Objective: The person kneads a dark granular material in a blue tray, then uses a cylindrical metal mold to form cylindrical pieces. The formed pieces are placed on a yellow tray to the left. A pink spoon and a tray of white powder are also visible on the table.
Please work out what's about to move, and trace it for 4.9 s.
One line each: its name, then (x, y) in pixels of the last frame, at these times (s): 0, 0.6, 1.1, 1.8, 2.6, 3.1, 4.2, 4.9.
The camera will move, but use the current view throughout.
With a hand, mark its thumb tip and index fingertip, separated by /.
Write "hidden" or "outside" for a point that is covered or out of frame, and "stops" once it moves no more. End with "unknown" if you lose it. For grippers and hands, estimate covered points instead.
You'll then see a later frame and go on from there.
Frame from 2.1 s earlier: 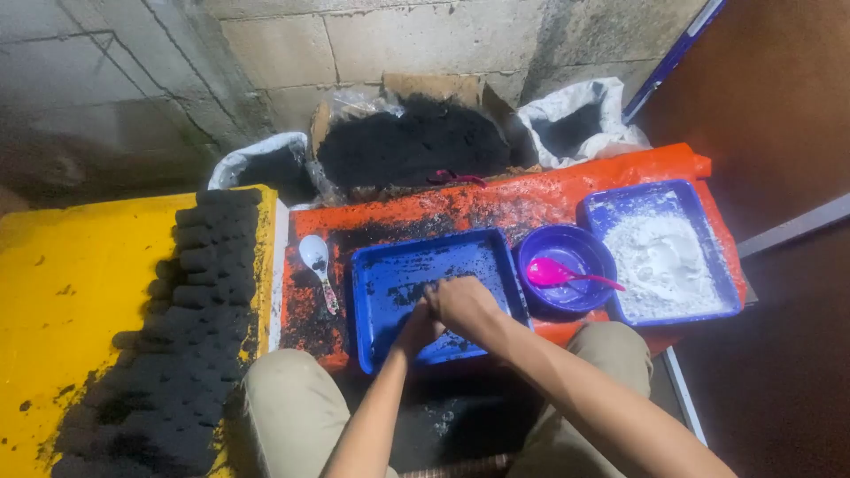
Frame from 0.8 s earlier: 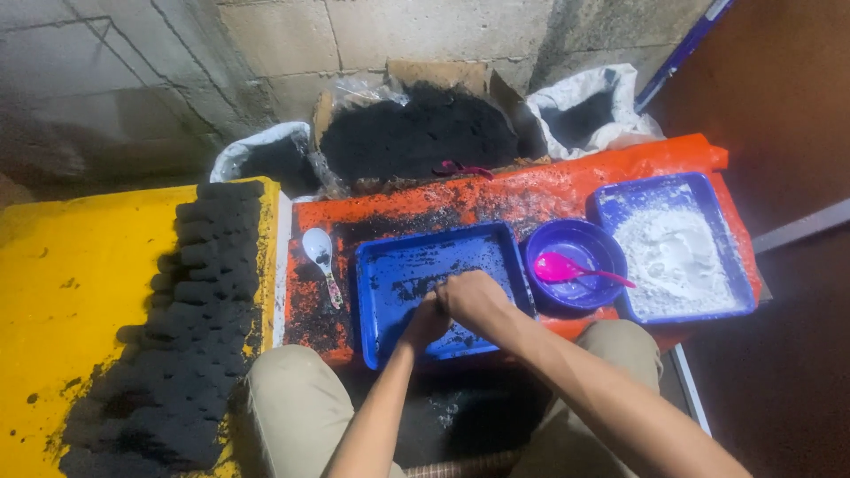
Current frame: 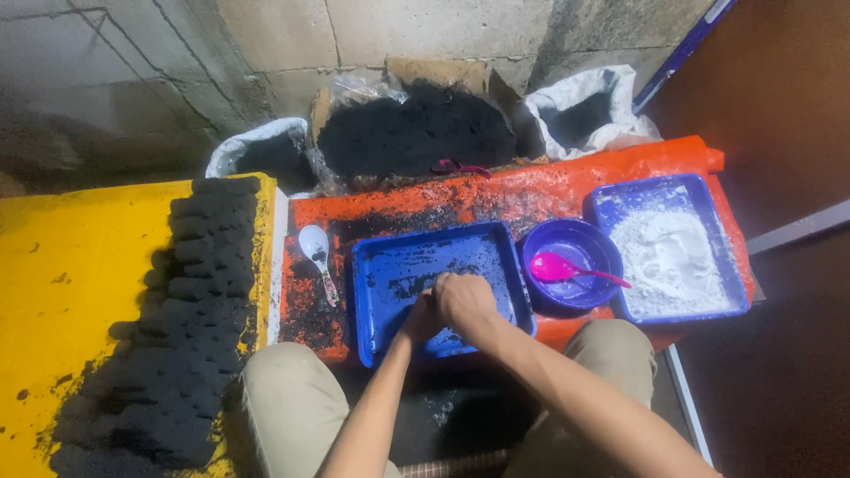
left hand: (448, 306)/(442, 288) (451, 313)/(451, 303) (447, 314)/(448, 307) (452, 313)/(449, 298) (458, 312)/(453, 308) (447, 303)/(441, 297) (451, 314)/(452, 312) (450, 317)/(447, 311)

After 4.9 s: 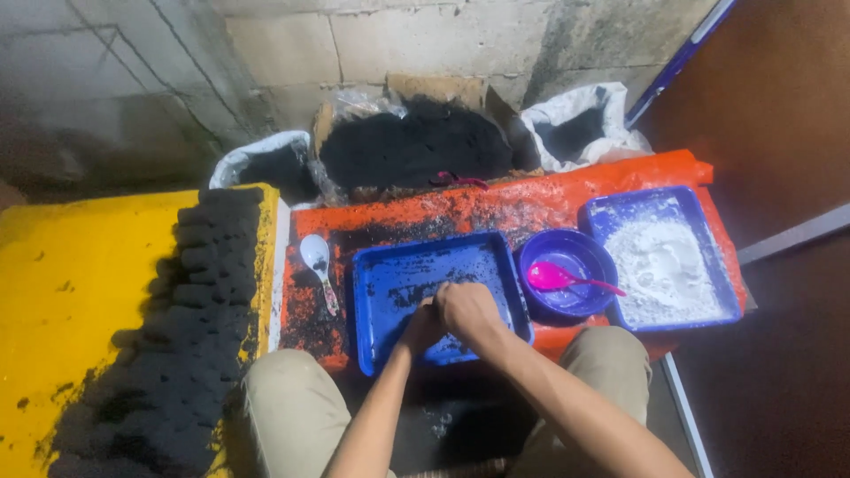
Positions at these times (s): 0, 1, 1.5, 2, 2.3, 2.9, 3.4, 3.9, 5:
left hand: (450, 332)/(448, 326) (450, 331)/(446, 314) (453, 329)/(444, 301) (451, 330)/(447, 312) (450, 330)/(445, 312) (448, 323)/(445, 317) (451, 335)/(446, 307) stops
right hand: (451, 302)/(450, 303) (441, 315)/(440, 307) (443, 316)/(443, 307) (451, 311)/(448, 302) (452, 307)/(451, 307) (452, 310)/(450, 311) (455, 317)/(447, 311) (457, 321)/(441, 308) (456, 312)/(459, 314)

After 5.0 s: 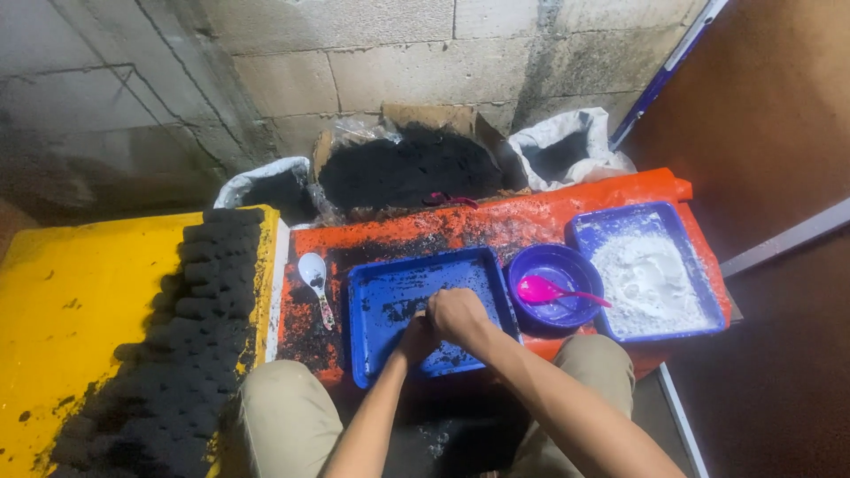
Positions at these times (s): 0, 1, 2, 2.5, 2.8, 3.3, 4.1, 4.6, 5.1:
right hand: (441, 316)/(445, 319) (438, 316)/(434, 316) (436, 314)/(435, 316) (436, 312)/(440, 317) (430, 320)/(428, 307) (441, 314)/(441, 306) (434, 323)/(426, 314) (434, 322)/(429, 313) (440, 317)/(440, 314)

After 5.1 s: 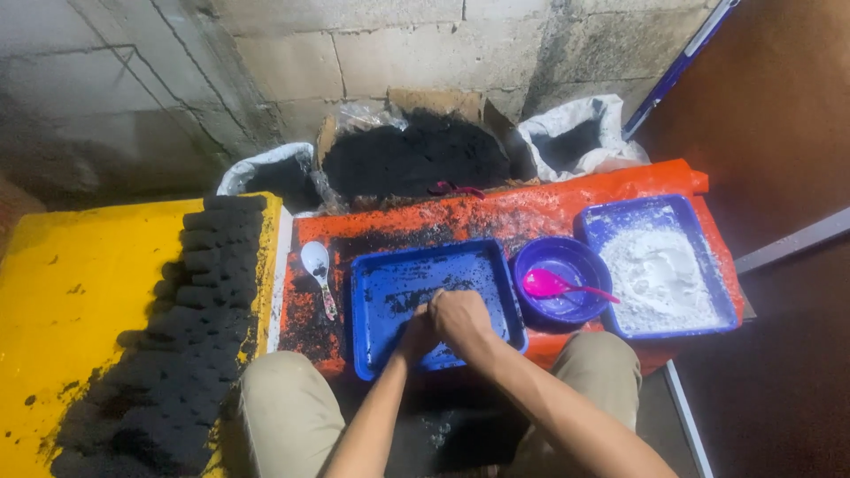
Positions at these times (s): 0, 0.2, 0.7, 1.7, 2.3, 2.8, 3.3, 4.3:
left hand: (442, 337)/(441, 318) (442, 325)/(438, 302) (440, 330)/(440, 300) (444, 322)/(439, 300) (444, 326)/(441, 307) (441, 325)/(444, 317) (440, 328)/(442, 314) (444, 330)/(449, 330)

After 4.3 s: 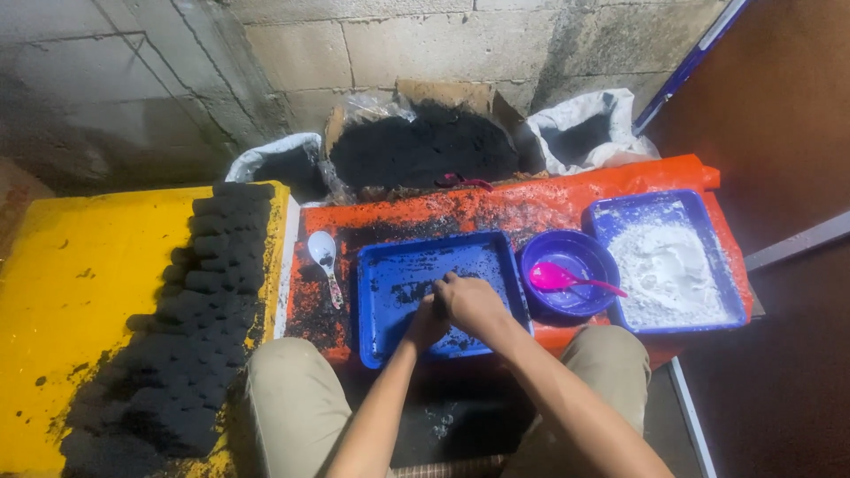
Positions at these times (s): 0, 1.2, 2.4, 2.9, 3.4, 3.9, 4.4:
cylindrical metal mold: hidden (462, 296) (437, 284) stops
left hand: (449, 319)/(454, 319) (453, 318)/(454, 308) (434, 279)/(437, 284) (435, 279)/(437, 288) (438, 282)/(441, 289) stops
right hand: (456, 303)/(440, 290) (464, 301)/(474, 292) (474, 288)/(459, 274) (474, 289)/(459, 274) (468, 292)/(456, 276) (470, 295)/(459, 276) (471, 303)/(460, 279)

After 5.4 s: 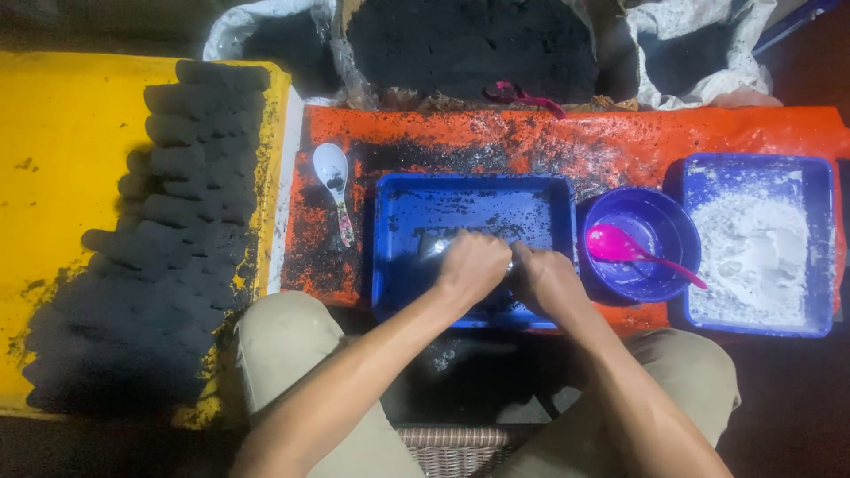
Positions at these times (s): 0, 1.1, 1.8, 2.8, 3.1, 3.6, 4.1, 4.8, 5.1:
cylindrical metal mold: (473, 251) (468, 266) (468, 267) (492, 224) (494, 222) (495, 219) (492, 221) (461, 248) (467, 256)
left hand: (492, 249)/(489, 266) (493, 263)/(489, 277) (490, 269)/(486, 284) (499, 277)/(497, 287) (505, 279)/(506, 274) (506, 263)/(499, 272) (504, 279)/(516, 263) (490, 245)/(488, 258) (498, 253)/(495, 265)
right hand: (520, 271)/(513, 251) (505, 299)/(498, 280) (501, 305)/(499, 278) (533, 259)/(533, 248) (528, 259)/(531, 240) (528, 259)/(532, 238) (516, 261)/(538, 242) (513, 260)/(507, 246) (516, 289)/(513, 283)

